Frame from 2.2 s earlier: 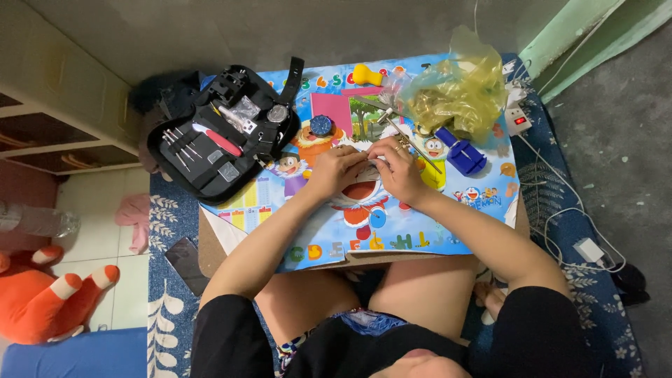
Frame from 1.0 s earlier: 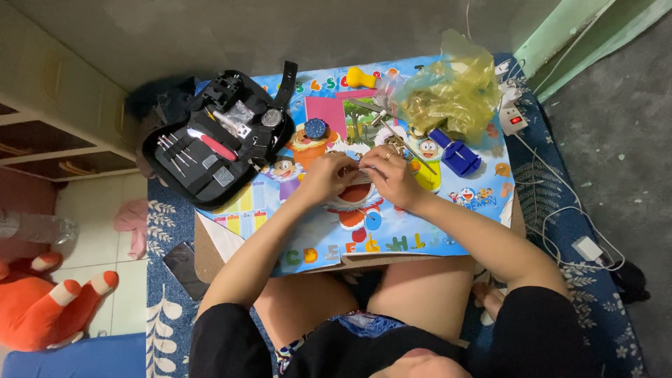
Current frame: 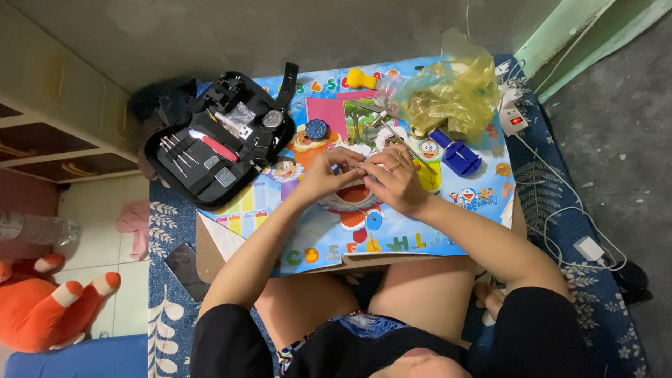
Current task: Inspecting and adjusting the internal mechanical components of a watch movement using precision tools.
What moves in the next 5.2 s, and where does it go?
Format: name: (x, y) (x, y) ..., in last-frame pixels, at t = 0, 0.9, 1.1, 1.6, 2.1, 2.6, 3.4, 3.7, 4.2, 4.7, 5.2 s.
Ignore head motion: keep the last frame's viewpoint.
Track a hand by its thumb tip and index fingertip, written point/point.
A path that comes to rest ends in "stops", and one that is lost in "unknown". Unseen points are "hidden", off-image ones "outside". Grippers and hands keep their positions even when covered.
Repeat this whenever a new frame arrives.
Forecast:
small metal watchmaker's hammer: (404, 144) (404, 144) (404, 144) (404, 144) (404, 144) (404, 144) (404, 137) (403, 135) (370, 167) stops
small metal watch part: (360, 165) (362, 165) (361, 167) (360, 166) (362, 168) (358, 159) (352, 158) stops
left hand: (363, 172)/(363, 168) (365, 175)/(364, 174) (363, 176)/(362, 175) (362, 176)/(360, 175) (361, 178)/(359, 178) (348, 168)/(343, 163) (343, 161)/(341, 156) (343, 162)/(340, 157) stops
right hand: (363, 168)/(360, 166) (364, 172)/(363, 168) (362, 174)/(362, 170) (364, 172)/(363, 171) (361, 175)/(362, 173) (361, 175)/(367, 169) (407, 142)/(406, 139) (409, 138)/(408, 136) (378, 170)/(369, 166) (379, 166)/(373, 161) (378, 166)/(373, 162)

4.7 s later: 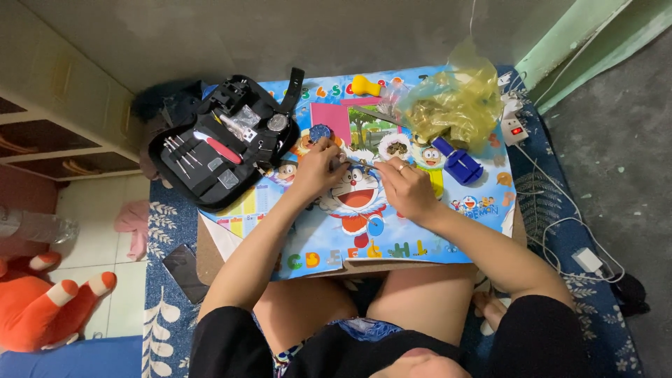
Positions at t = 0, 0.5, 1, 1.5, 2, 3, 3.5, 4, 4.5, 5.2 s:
small metal watchmaker's hammer: (374, 168) (375, 168) (376, 168) (380, 165) (380, 167) (379, 168) (381, 167) (377, 172) (376, 171) (403, 146)
right hand: (380, 170)/(374, 165) (380, 170)/(375, 166) (380, 170)/(381, 169) (382, 166)/(381, 163) (383, 168)/(381, 165) (382, 168)/(381, 165) (384, 169)/(382, 168) (381, 171)/(380, 170) (379, 172)/(376, 168) (401, 146)/(403, 143)

